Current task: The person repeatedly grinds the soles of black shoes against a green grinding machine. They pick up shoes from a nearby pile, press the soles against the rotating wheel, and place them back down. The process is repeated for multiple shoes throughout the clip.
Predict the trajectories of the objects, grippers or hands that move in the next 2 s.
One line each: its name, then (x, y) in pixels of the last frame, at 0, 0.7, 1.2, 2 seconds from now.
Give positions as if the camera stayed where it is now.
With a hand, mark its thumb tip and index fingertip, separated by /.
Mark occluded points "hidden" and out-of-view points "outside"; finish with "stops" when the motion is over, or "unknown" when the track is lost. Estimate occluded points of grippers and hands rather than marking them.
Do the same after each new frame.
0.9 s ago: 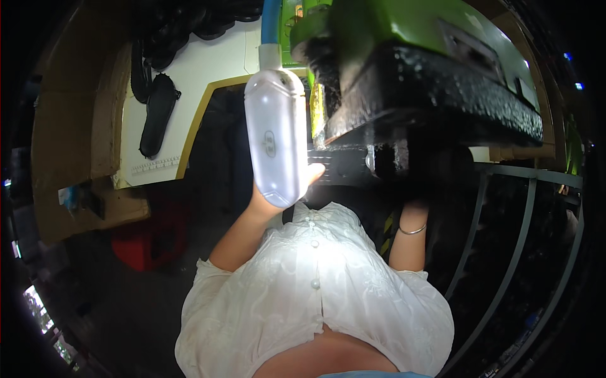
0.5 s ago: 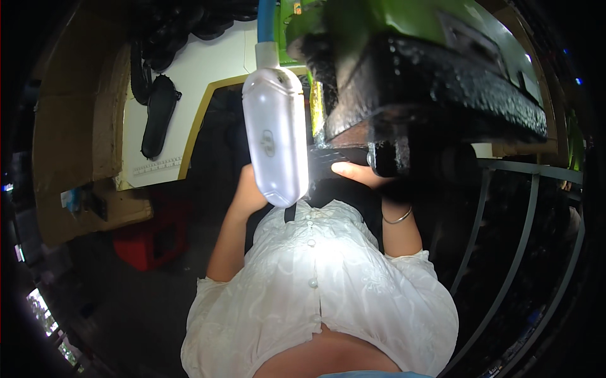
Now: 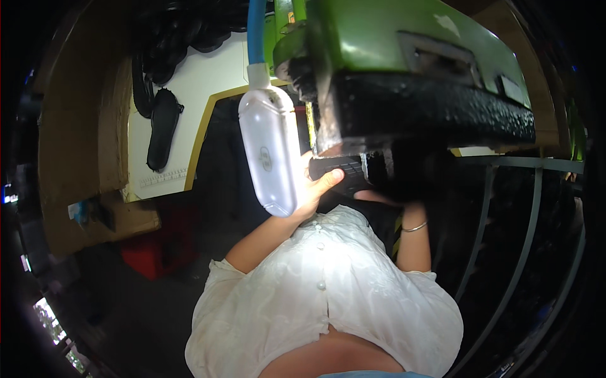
black shoe sole: (352, 176) (304, 171) (359, 163) (468, 99)
left hand: (339, 172)/(331, 159) (267, 176)/(259, 153) (358, 195)/(355, 182) (173, 162)/(156, 165)
right hand: (364, 195)/(363, 179) (338, 172)/(344, 139) (350, 182)/(347, 149) (447, 97)/(451, 89)

